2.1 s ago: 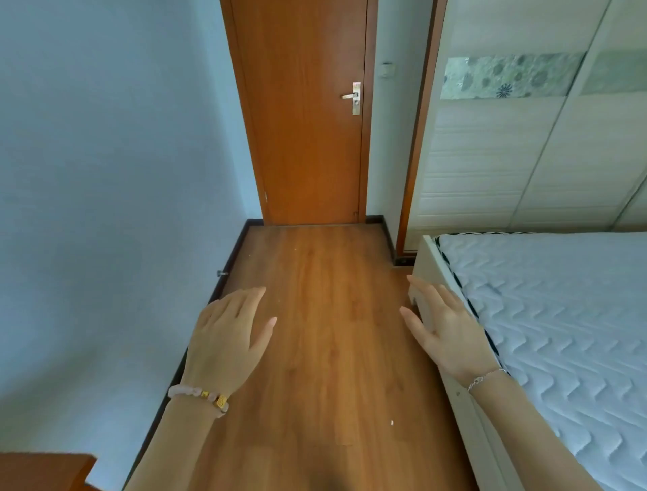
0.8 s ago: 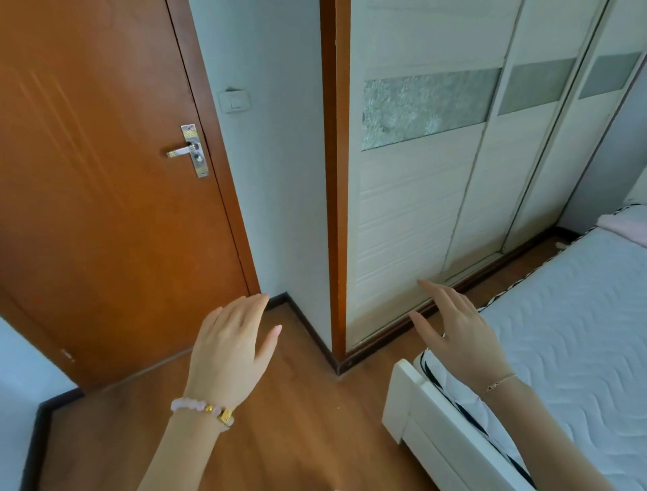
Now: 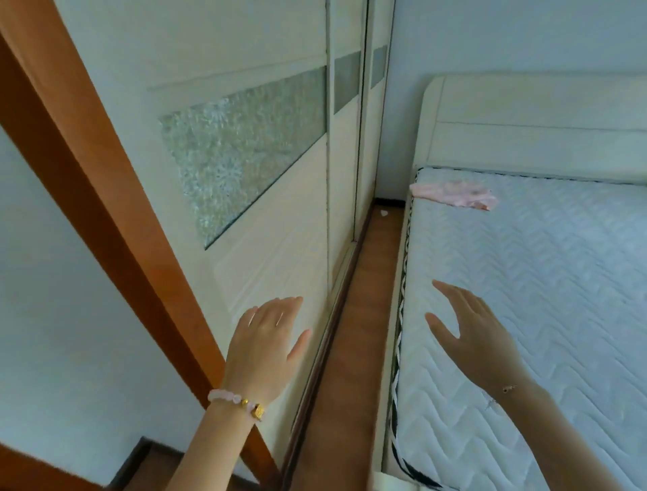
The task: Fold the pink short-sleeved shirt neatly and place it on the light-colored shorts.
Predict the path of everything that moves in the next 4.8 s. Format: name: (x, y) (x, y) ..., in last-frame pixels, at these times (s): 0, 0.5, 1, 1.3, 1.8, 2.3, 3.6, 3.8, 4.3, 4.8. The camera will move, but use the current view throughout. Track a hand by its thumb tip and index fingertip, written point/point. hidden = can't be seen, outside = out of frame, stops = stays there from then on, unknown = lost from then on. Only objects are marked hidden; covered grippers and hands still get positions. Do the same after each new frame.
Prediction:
left hand: (308, 328)/(298, 306) (336, 234)/(332, 225) (363, 183)/(358, 179) (377, 163)/(373, 161) (396, 136)/(394, 136) (400, 124)/(398, 122) (460, 126)/(467, 129) (461, 133)/(466, 136) (470, 156)/(472, 160) (480, 185)/(486, 186)
right hand: (428, 316)/(434, 283) (438, 260)/(454, 240) (434, 202)/(445, 188) (440, 177)/(449, 166) (434, 143)/(443, 135) (434, 129)/(441, 123) (467, 128)/(477, 134) (469, 136)/(479, 142) (481, 163)/(489, 171) (496, 195)/(503, 200)

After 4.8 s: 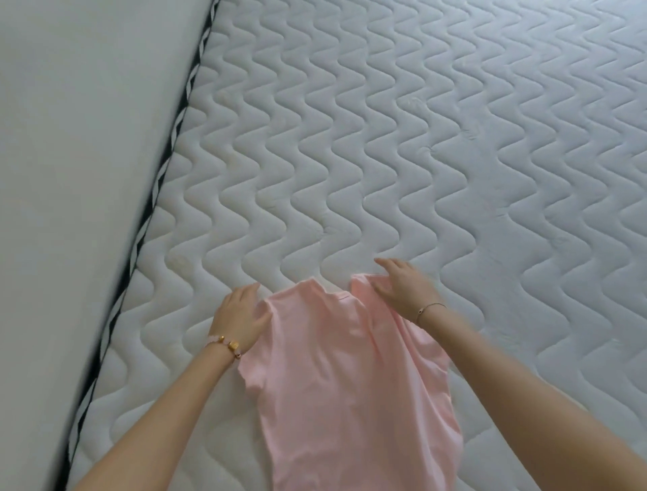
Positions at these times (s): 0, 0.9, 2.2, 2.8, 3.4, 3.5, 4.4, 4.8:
pink short-sleeved shirt: (352, 395) (350, 353) (370, 362) (366, 362) (364, 369) (364, 369) (363, 374) (356, 373)
left hand: (269, 307)/(257, 283) (250, 258)/(246, 269) (392, 309)/(376, 279) (398, 329)/(386, 298) (393, 342)/(382, 313) (393, 343)/(382, 313) (387, 359)/(377, 327) (320, 475)/(311, 433)
right hand: (373, 278)/(376, 256) (421, 236)/(418, 239) (494, 277)/(495, 279) (466, 322)/(470, 317) (470, 333)/(473, 332) (468, 335)/(462, 340) (478, 343)/(487, 336) (452, 421)/(454, 406)

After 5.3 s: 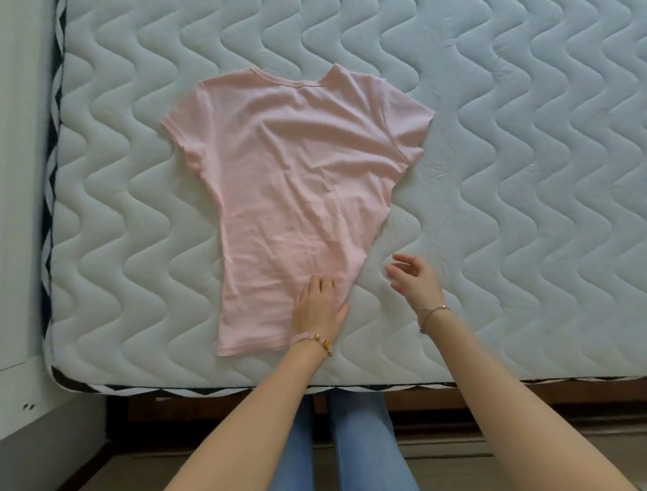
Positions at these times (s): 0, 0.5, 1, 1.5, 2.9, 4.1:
pink short-sleeved shirt: (295, 208) (281, 194) (266, 185) (267, 187) (302, 227) (303, 231)
left hand: (347, 301)/(331, 286) (245, 232)/(243, 236) (228, 233)/(234, 212) (229, 231)/(238, 208) (208, 331)/(198, 329) (209, 171)/(196, 153)
right hand: (387, 267)/(391, 257) (361, 260)/(365, 249) (286, 249)/(293, 243) (297, 261)/(298, 268) (398, 347)/(404, 358) (401, 161)/(399, 174)

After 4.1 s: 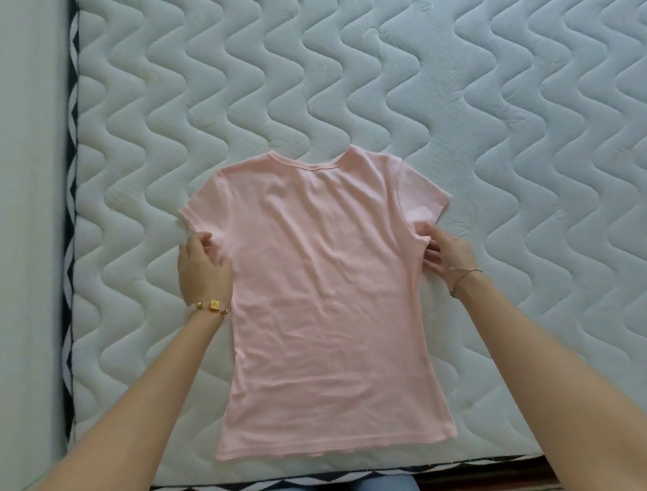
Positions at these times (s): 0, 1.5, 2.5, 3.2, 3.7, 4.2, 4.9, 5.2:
pink short-sleeved shirt: (323, 304) (337, 291) (323, 302) (328, 288) (325, 292) (322, 306) (322, 306) (329, 303)
left hand: (225, 256)/(211, 238) (364, 234)/(354, 206) (321, 237)/(315, 220) (379, 170)/(371, 176) (358, 183)/(356, 177) (296, 272)/(289, 250) (210, 276)/(204, 261) (194, 229)/(190, 227)
right hand: (420, 225)/(419, 236) (426, 226)/(420, 230) (387, 251)/(385, 238) (383, 241)/(384, 243) (378, 257)/(385, 255) (349, 305)/(353, 282) (310, 305)/(315, 277) (282, 287)/(283, 258)

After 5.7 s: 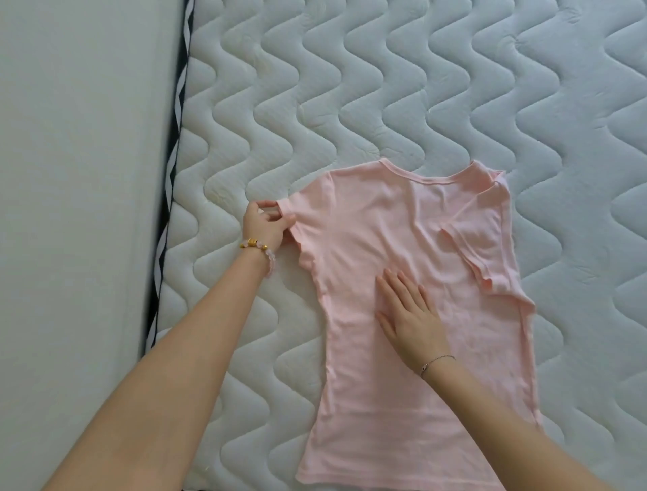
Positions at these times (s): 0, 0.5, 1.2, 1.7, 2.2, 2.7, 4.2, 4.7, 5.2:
pink short-sleeved shirt: (425, 324) (421, 325) (424, 331) (429, 329) (430, 327) (428, 325) (415, 314) (421, 326) (429, 282)
left hand: (295, 221)/(277, 210) (339, 225)/(336, 224) (386, 291)/(375, 279) (363, 300)/(370, 269) (336, 275)/(349, 271) (325, 277)/(346, 265) (334, 426)/(323, 409) (332, 456)/(330, 454) (316, 292)/(323, 293)
right hand: (382, 309)/(381, 277) (411, 311)/(410, 275) (426, 317)/(425, 284) (401, 207)/(404, 192) (380, 191)/(385, 193) (346, 167)/(346, 167) (521, 412)/(539, 397) (535, 449)/(537, 453) (563, 287)/(558, 294)

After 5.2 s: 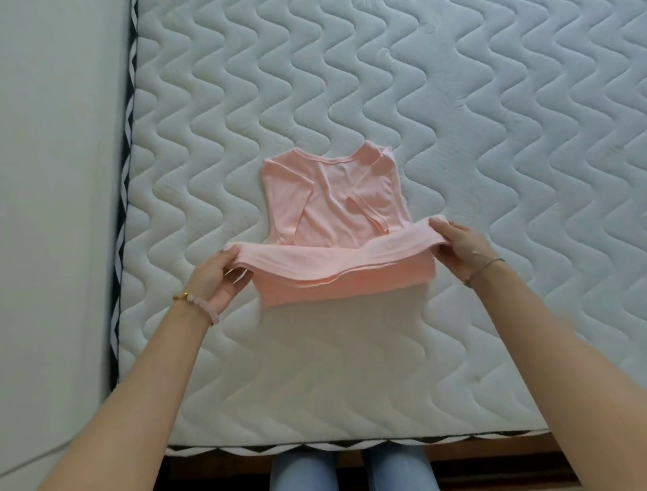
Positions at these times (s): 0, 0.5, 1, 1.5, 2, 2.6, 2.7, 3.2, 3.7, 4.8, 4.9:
pink short-sleeved shirt: (339, 238) (333, 206) (332, 208) (343, 250) (350, 301) (353, 299) (354, 301) (355, 297) (409, 302) (401, 293) (407, 296)
left hand: (239, 248)/(242, 247) (250, 187)/(251, 184) (284, 250)/(275, 252) (284, 308)/(276, 300) (279, 348)/(272, 336) (283, 263)/(278, 259) (289, 260)/(282, 258) (294, 253)/(291, 249) (399, 245)/(395, 243) (387, 358)/(375, 339) (387, 360)/(373, 341)
right hand: (427, 220)/(424, 226) (403, 163)/(401, 163) (407, 229)/(411, 230) (414, 298)/(418, 294) (423, 353)/(442, 341) (295, 361)/(298, 358) (284, 357)/(286, 354) (293, 360)/(298, 355) (408, 360)/(407, 357) (432, 323)/(435, 325) (442, 331)/(444, 335)

